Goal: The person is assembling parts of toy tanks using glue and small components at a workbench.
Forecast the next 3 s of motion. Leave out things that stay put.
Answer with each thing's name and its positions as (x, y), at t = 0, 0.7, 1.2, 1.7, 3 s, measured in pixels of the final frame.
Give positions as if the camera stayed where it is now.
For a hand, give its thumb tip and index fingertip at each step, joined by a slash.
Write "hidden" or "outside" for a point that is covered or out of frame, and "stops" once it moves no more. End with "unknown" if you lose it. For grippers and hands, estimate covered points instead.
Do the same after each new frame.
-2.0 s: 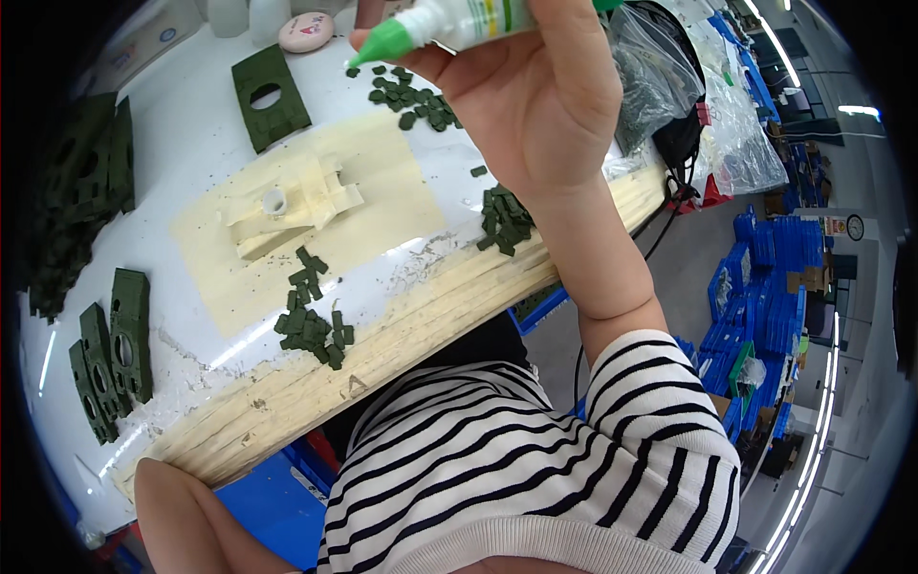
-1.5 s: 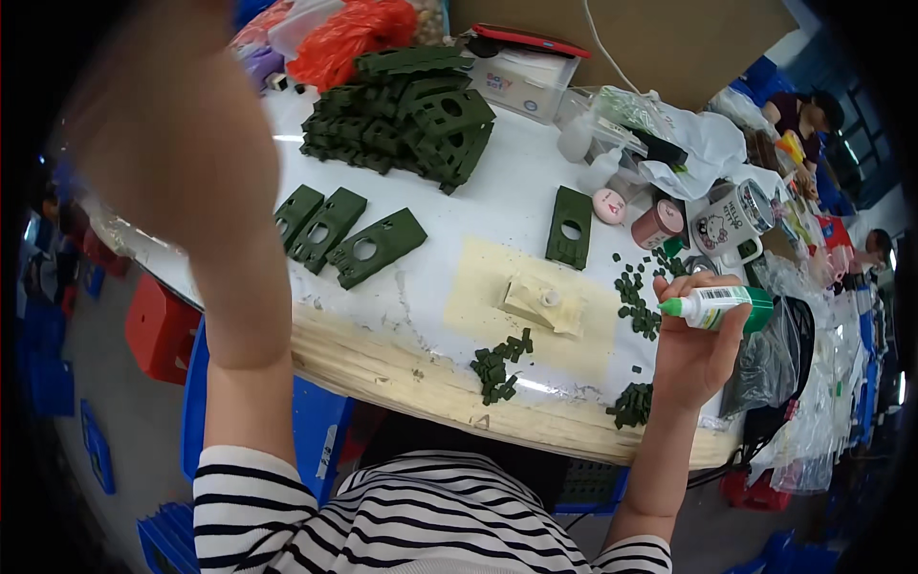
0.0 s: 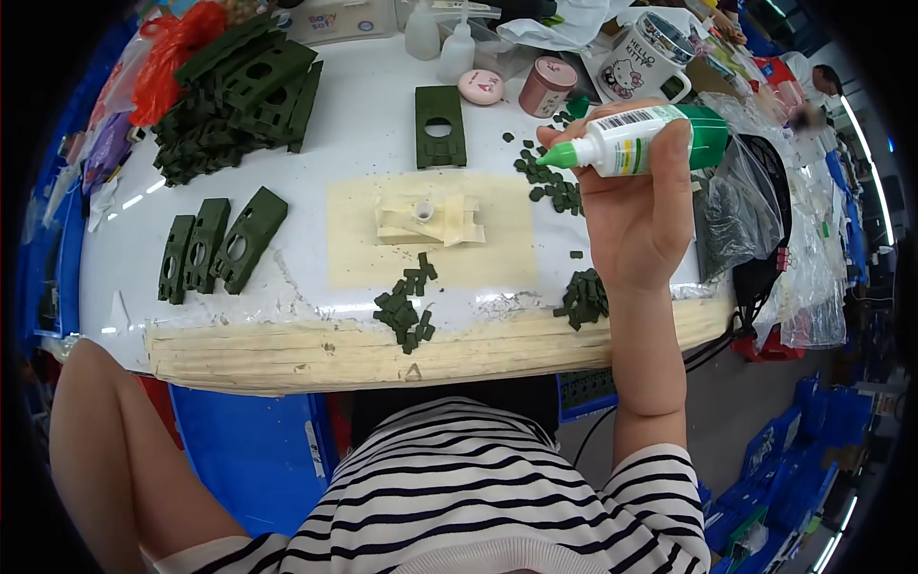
white and green glue bottle: (641, 142) (645, 150) (650, 148) (642, 146) (593, 170)
green toy tank hull: (229, 43) (229, 43) (247, 44) (271, 24) (468, 229)
right hand: (692, 132)/(622, 115) (698, 143)/(625, 129) (694, 140)/(628, 126) (686, 140)/(618, 122) (588, 177)/(561, 141)

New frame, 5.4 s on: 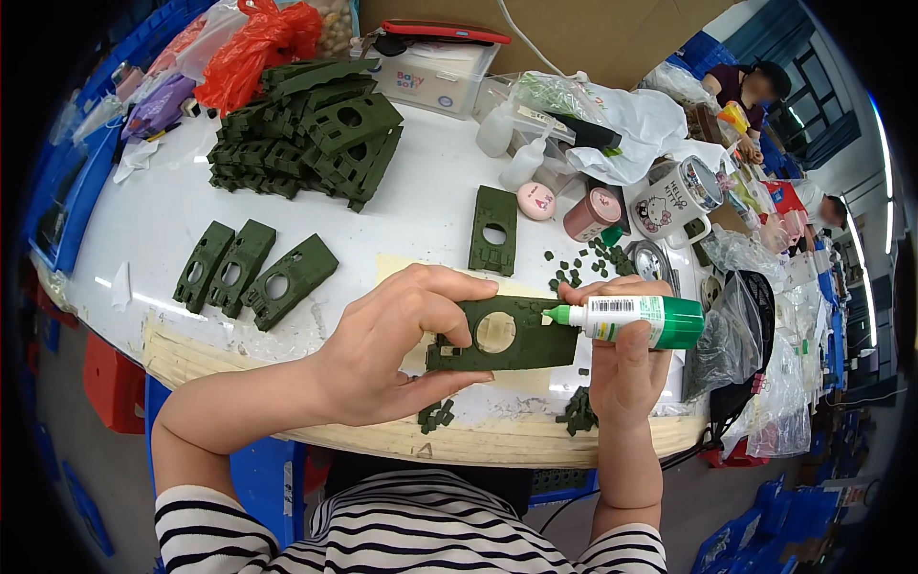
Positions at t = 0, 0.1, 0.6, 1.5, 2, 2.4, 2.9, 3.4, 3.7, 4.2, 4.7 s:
white and green glue bottle: (631, 320) (631, 320) (631, 315) (630, 320) (655, 315) (651, 323) (596, 348) (591, 342) stops
green toy tank hull: (505, 333) (506, 333) (503, 324) (501, 326) (500, 318) (482, 300) (490, 386) stops
left hand: (472, 380)/(456, 338) (470, 380)/(455, 338) (471, 370)/(455, 327) (471, 370)/(456, 322) (467, 360)/(454, 312) (463, 324)/(465, 196) (490, 362)/(532, 307) (491, 366)/(531, 310) (489, 366)/(529, 312) (489, 362)/(531, 307) (491, 363)/(536, 308)
right hand: (637, 325)/(610, 288) (637, 325)/(610, 288) (645, 325)/(614, 284) (641, 329)/(613, 286) (699, 328)/(636, 288) (706, 332)/(632, 300) (623, 379)/(578, 309) (603, 365)/(574, 300) stops

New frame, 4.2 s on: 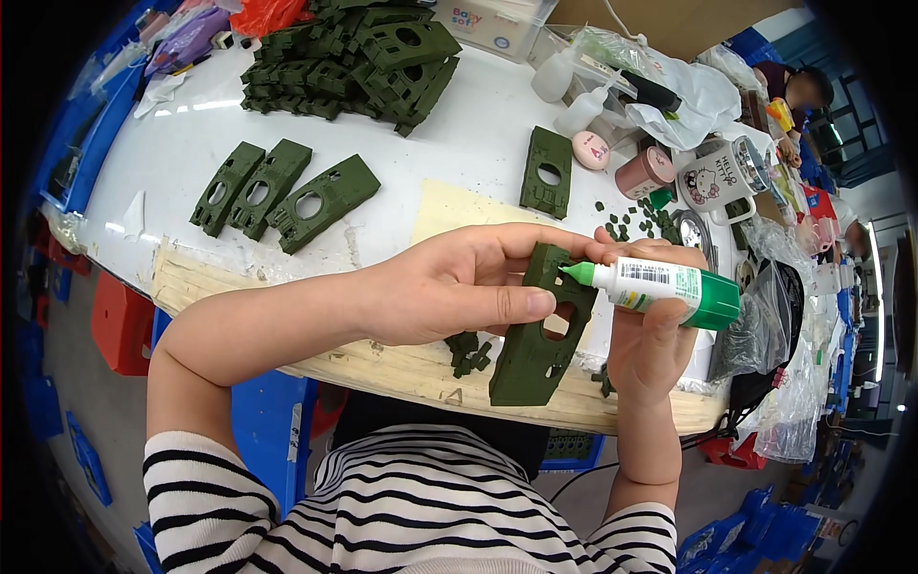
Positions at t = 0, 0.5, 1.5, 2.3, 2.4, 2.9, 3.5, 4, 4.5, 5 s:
white and green glue bottle: (656, 288) (657, 288) (655, 288) (650, 295) (651, 295) (651, 295) (685, 290) stops
right hand: (671, 311)/(641, 246) (670, 310)/(641, 246) (670, 310)/(641, 246) (658, 320)/(631, 258) (657, 320)/(630, 258) (663, 318)/(632, 256) (712, 306)/(667, 254) (703, 303)/(662, 250) (706, 302)/(663, 253) (700, 309)/(663, 260)

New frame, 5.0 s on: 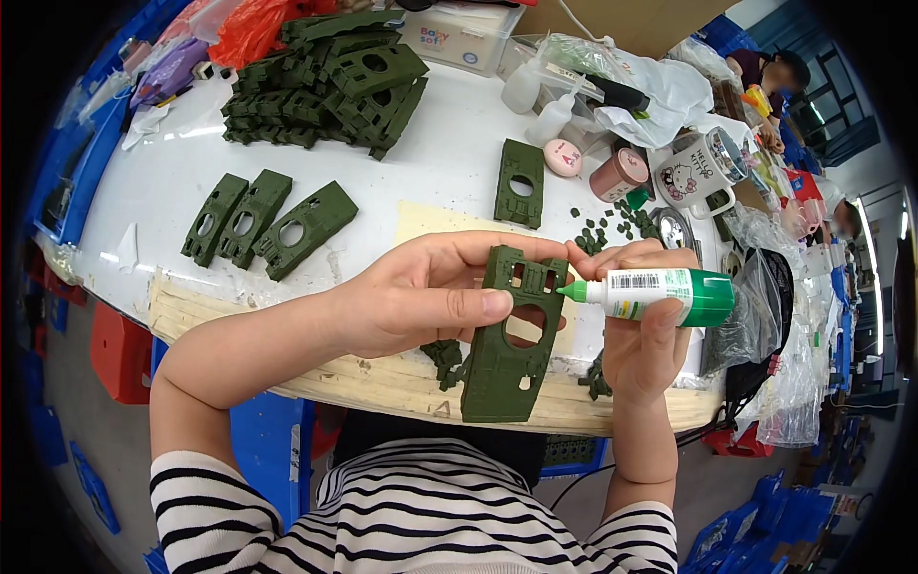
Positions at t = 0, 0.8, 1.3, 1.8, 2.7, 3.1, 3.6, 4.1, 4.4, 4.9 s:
white and green glue bottle: (651, 294) (653, 292) (690, 278) (684, 283) (708, 279) (712, 275) (713, 269) (711, 272) (718, 277) (668, 289)
green toy tank hull: (515, 334) (517, 334) (436, 288) (351, 270) (337, 240) stops
green toy tank hull: (341, 24) (341, 24) (341, 24) (341, 24) (341, 24) (341, 24) (346, 30) (349, 25) (485, 62) (527, 280)
left hand: (522, 295)/(570, 256) (526, 298)/(563, 251) (398, 326)/(409, 164) (350, 299)/(315, 232) unknown
right hand: (671, 306)/(633, 261) (678, 303)/(634, 259) (736, 284)/(674, 255) (731, 291)/(665, 256) (741, 287)/(699, 253) (744, 283)/(704, 246) (743, 273)/(707, 243) (743, 276)/(707, 246) (748, 285)/(710, 248) (674, 312)/(647, 253)

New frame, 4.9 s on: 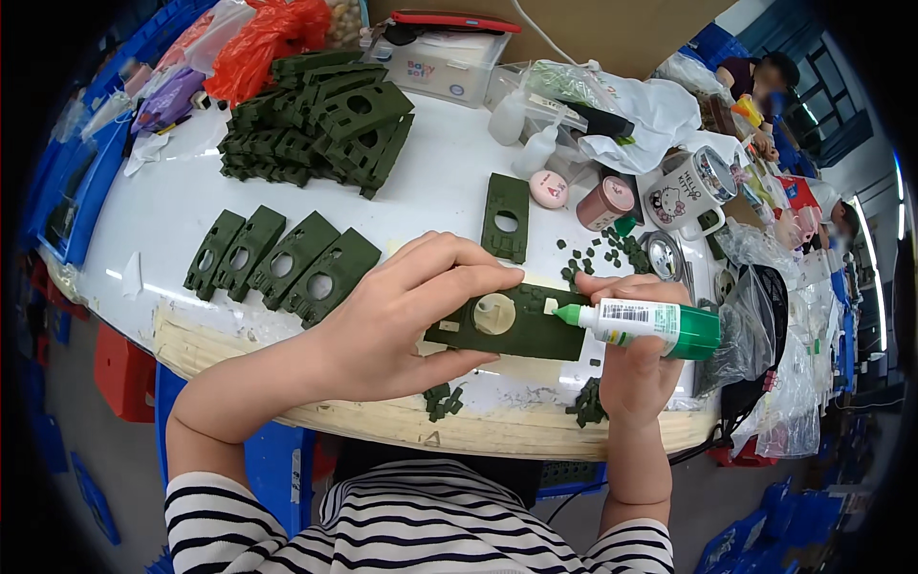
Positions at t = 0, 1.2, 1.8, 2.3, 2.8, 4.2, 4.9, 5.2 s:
white and green glue bottle: (643, 324) (631, 316) (634, 319) (631, 320) (637, 313) (600, 343) stops
green toy tank hull: (506, 319) (504, 320) (504, 319) (505, 319) (505, 318) (506, 392) stops
left hand: (480, 353)/(520, 278) (476, 355)/(519, 277) (477, 354)/(517, 276) (476, 355)/(518, 277) (478, 355)/(521, 267) (499, 386)/(544, 321) stops
right hand: (647, 348)/(624, 287) (629, 330)/(617, 281) (643, 330)/(617, 286) (629, 337)/(612, 286) (658, 328)/(623, 279) (603, 374)/(581, 310) stops

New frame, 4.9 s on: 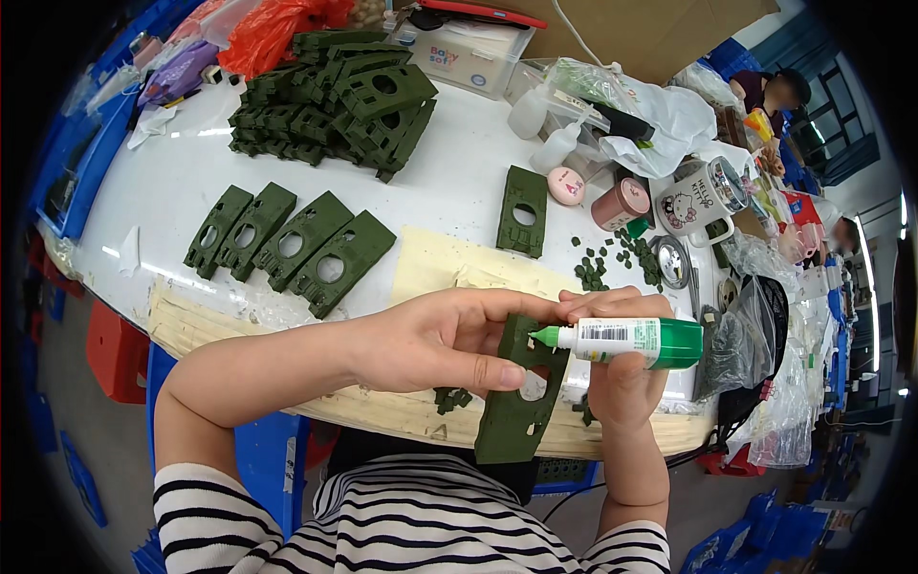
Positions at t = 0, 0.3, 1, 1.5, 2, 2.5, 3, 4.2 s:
white and green glue bottle: (621, 340) (622, 345) (620, 345) (618, 345) (653, 329) stops
left hand: (516, 383)/(562, 317) (515, 380)/(560, 313) (513, 377)/(552, 314) (521, 372)/(558, 310) (519, 374)/(557, 309) (521, 363)/(564, 307) stops

